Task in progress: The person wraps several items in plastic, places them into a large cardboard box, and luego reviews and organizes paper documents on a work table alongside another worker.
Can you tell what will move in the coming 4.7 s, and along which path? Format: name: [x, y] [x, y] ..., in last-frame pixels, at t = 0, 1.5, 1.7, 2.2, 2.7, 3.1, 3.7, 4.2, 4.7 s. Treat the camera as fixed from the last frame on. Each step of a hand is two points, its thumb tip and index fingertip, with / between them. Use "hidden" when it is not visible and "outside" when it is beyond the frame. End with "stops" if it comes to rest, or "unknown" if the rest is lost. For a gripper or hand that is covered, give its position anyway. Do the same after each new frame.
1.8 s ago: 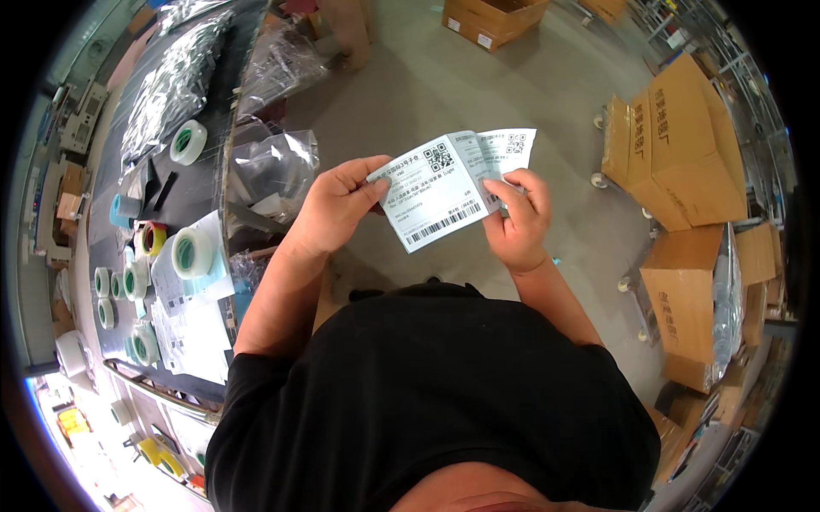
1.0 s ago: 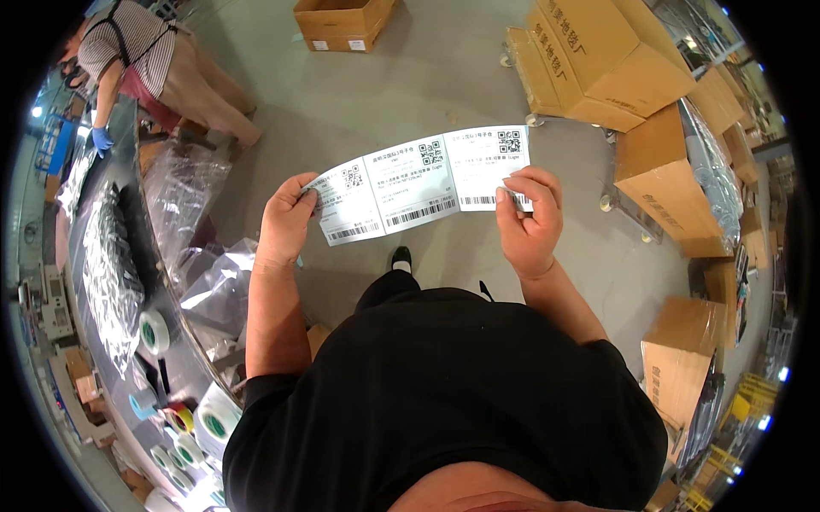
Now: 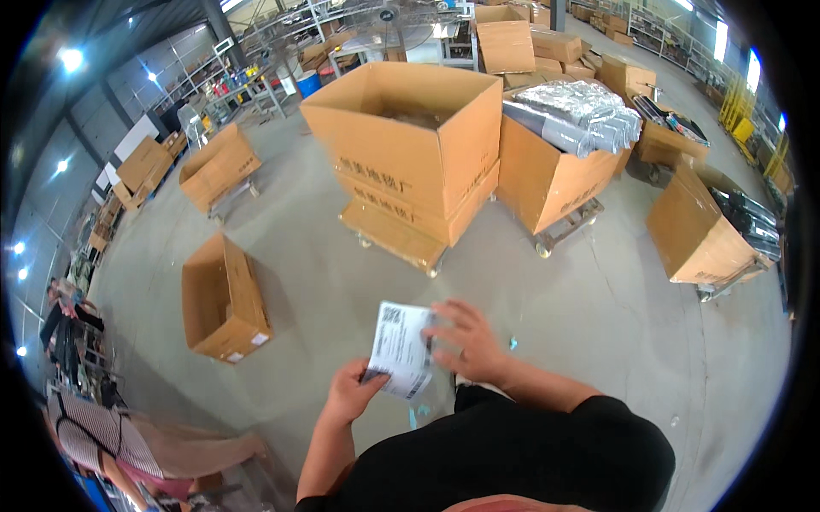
label strip with blue backing paper: [402, 348] [392, 99] [388, 100] [366, 104] [364, 105] [364, 105] [391, 114] [415, 125] [419, 130]
white barcode label: hidden hidden hidden [367, 99] [366, 99] [367, 99] [374, 95] [378, 140] [379, 135]
white barcode label: hidden hidden hidden [363, 109] [360, 110] [358, 112] [390, 110] hidden hidden
left hand: [387, 376]/[386, 365] [379, 102]/[381, 98] [376, 97]/[382, 99] [363, 91]/[368, 94] [366, 91]/[369, 94] [367, 91]/[370, 93] [372, 87]/[375, 88] [373, 138]/[373, 139] [378, 141]/[377, 133]
right hand: [436, 350]/[430, 324] [389, 93]/[398, 97] [385, 94]/[391, 99] [375, 93]/[375, 101] [376, 93]/[373, 99] [375, 94]/[373, 100] [397, 108]/[402, 114] [420, 120]/[421, 123] [424, 123]/[425, 128]

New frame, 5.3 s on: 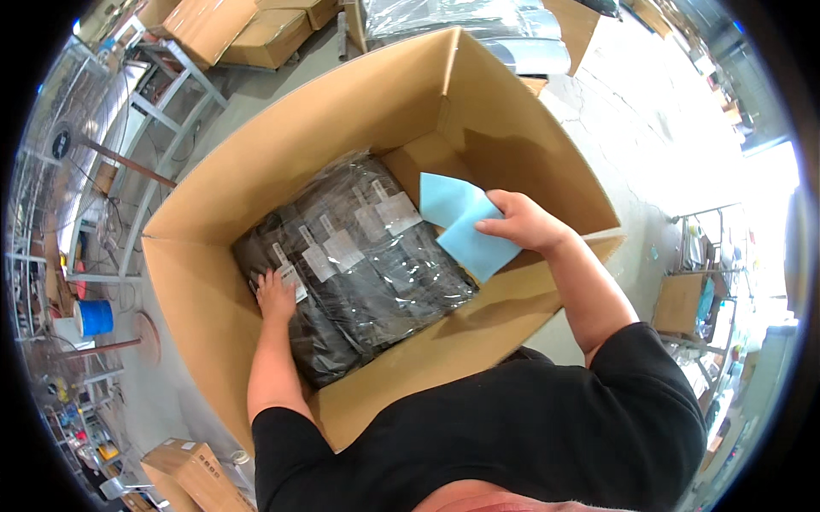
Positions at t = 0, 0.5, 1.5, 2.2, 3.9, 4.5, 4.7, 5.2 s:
label strip with blue backing paper: [466, 223] [682, 270] [667, 402] [686, 448] hidden [705, 440] [709, 439] [702, 449]
plastic-wrapped bundle of dark rolled mats: hidden [711, 432] [711, 432] [711, 432] [712, 423] [712, 418] [721, 412] [710, 426]
left hand: [291, 285]/[275, 273] [539, 207]/[524, 174] [708, 341]/[709, 341] [716, 437]/[715, 437] [717, 409]/[725, 392] [731, 396]/[720, 399] [738, 396]/[730, 400] [723, 415]/[722, 405]
right hand: [477, 228]/[479, 217] [688, 271]/[693, 218] [670, 420]/[667, 419] [691, 461]/[689, 457] [714, 438]/[713, 432] [716, 431]/[714, 426] [722, 425]/[716, 426] [712, 439]/[709, 435]

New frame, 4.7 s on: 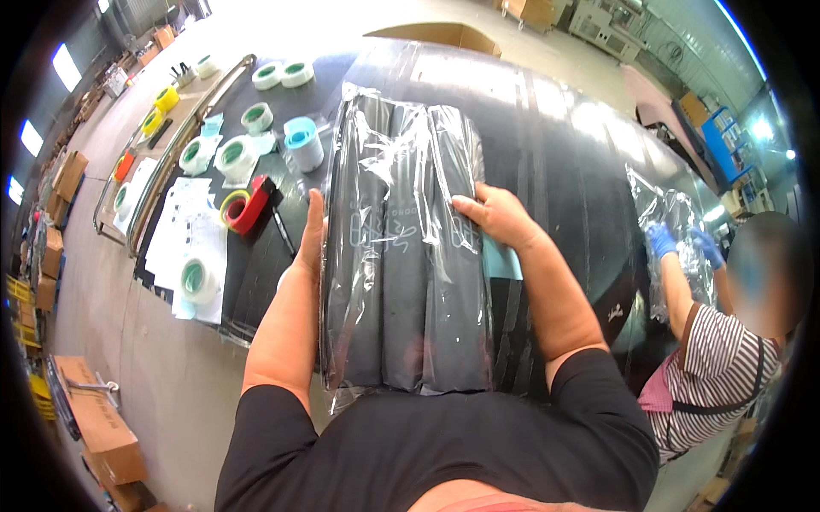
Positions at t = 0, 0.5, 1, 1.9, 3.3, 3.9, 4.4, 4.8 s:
label strip with blue backing paper: [502, 260] [532, 268] [517, 291] hidden hidden hidden outside outside
plastic-wrapped bundle of dark rolled mats: [405, 246] [455, 264] [447, 270] [453, 335] hidden hidden hidden outside
left hand: [333, 190]/[367, 195] [419, 220]/[394, 203] [460, 167]/[431, 137] [406, 318]/[431, 310] unknown
right hand: [458, 203]/[468, 198] [510, 214]/[494, 226] [487, 231]/[515, 226] [513, 255]/[484, 263] unknown

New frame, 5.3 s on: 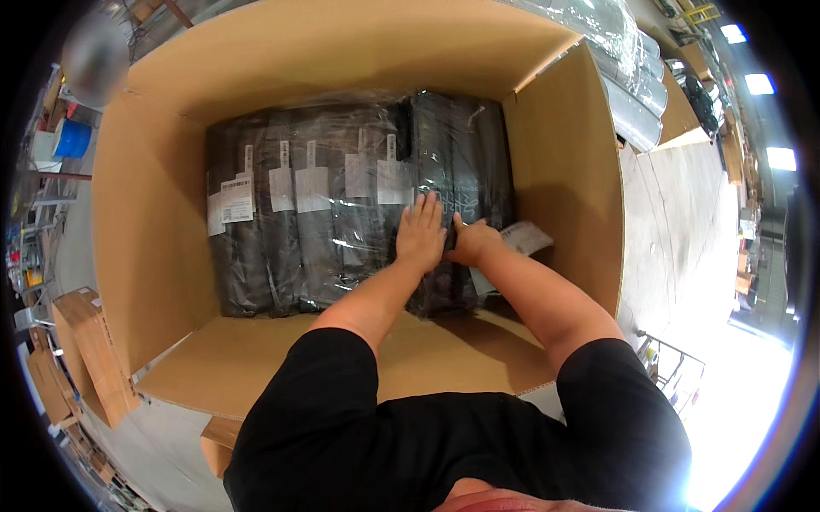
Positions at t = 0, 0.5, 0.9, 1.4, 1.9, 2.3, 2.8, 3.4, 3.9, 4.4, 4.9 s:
label strip with blue backing paper: [510, 253] [523, 259] [611, 348] [626, 387] [624, 406] [623, 396] [636, 396] [672, 359] [664, 413] [652, 388] [661, 317]
white barcode label: hidden hidden hidden hidden hidden hidden hidden [678, 374] [671, 429] [659, 399] [585, 205]
plastic-wrapped bundle of dark rolled mats: [459, 192] [600, 265] stops
left hand: [442, 230]/[433, 201] [478, 222]/[449, 188] [581, 374]/[552, 247] [575, 405]/[588, 419] [589, 425]/[607, 436] [612, 404]/[617, 350] [631, 410]/[637, 359] [647, 377]/[651, 342] [650, 425]/[671, 399] [652, 383]/[647, 370] [581, 221]/[564, 212]
right hand: [445, 258]/[460, 211] [521, 169]/[503, 167] [693, 258]/[659, 249] [596, 421]/[620, 412] [638, 414]/[636, 366] [636, 414]/[633, 370] [665, 386]/[671, 345] [670, 395]/[688, 340] [675, 395]/[681, 389] [662, 372]/[661, 361] [672, 304]/[666, 293]

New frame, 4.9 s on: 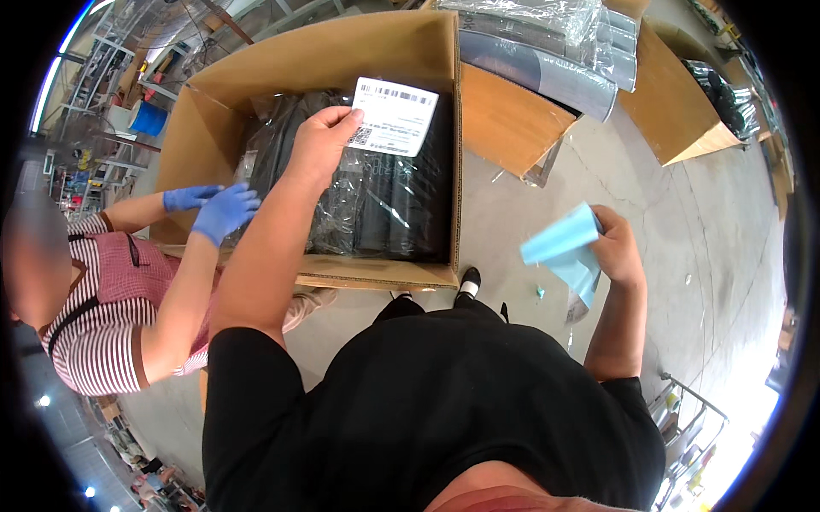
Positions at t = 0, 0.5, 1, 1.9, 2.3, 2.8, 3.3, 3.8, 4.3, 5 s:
label strip with blue backing paper: [568, 251] [557, 276] [539, 262] [580, 183] [493, 189] [373, 188] [361, 209] [377, 216] [373, 199] [349, 192]
white barcode label: [392, 116] [413, 170] [414, 176] [414, 171] [405, 162] stops
white barcode label: hidden hidden hidden [549, 254] [462, 237] [362, 243] [359, 238] [377, 216] [359, 196] [334, 193]
left hand: [365, 120]/[368, 121] [401, 172]/[399, 176] [408, 185]/[399, 170] [419, 173]/[414, 166] [465, 228]/[475, 196] [342, 247]/[335, 201] [330, 241]/[323, 202] [320, 209]/[290, 171] [326, 205]/[320, 184] [314, 196]/[315, 201]
right hand: [577, 230]/[572, 221] [571, 256]/[565, 250] [548, 241]/[542, 235] [594, 172]/[586, 163] [534, 107]/[509, 121] [541, 139]/[538, 110] [386, 260]/[378, 186] [368, 183]/[358, 154] [344, 178]/[351, 173] [314, 178]/[345, 171]

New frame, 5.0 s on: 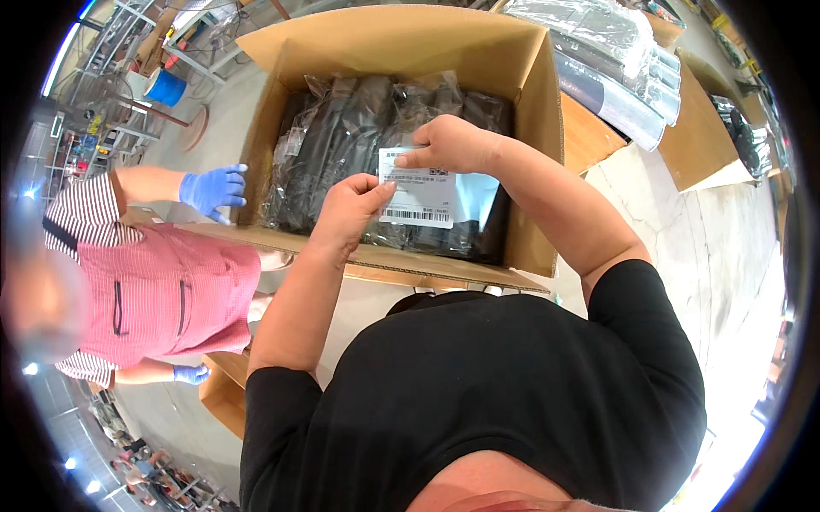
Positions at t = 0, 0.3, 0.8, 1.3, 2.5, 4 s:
label strip with blue backing paper: [436, 189] [449, 186] [487, 209] [489, 202] [477, 196] [398, 369]
white barcode label: [416, 188] [385, 178] [336, 157] [332, 161] [333, 151] hidden
left hand: [392, 187]/[389, 194] [363, 176]/[361, 183] [324, 156]/[323, 160] [333, 165]/[312, 157] [353, 169]/[341, 154] [398, 382]/[383, 355]
right hand: [400, 166]/[430, 165] [413, 159]/[438, 157] [476, 183]/[487, 183] [487, 178]/[494, 182] [466, 169]/[478, 174] [377, 362]/[380, 362]

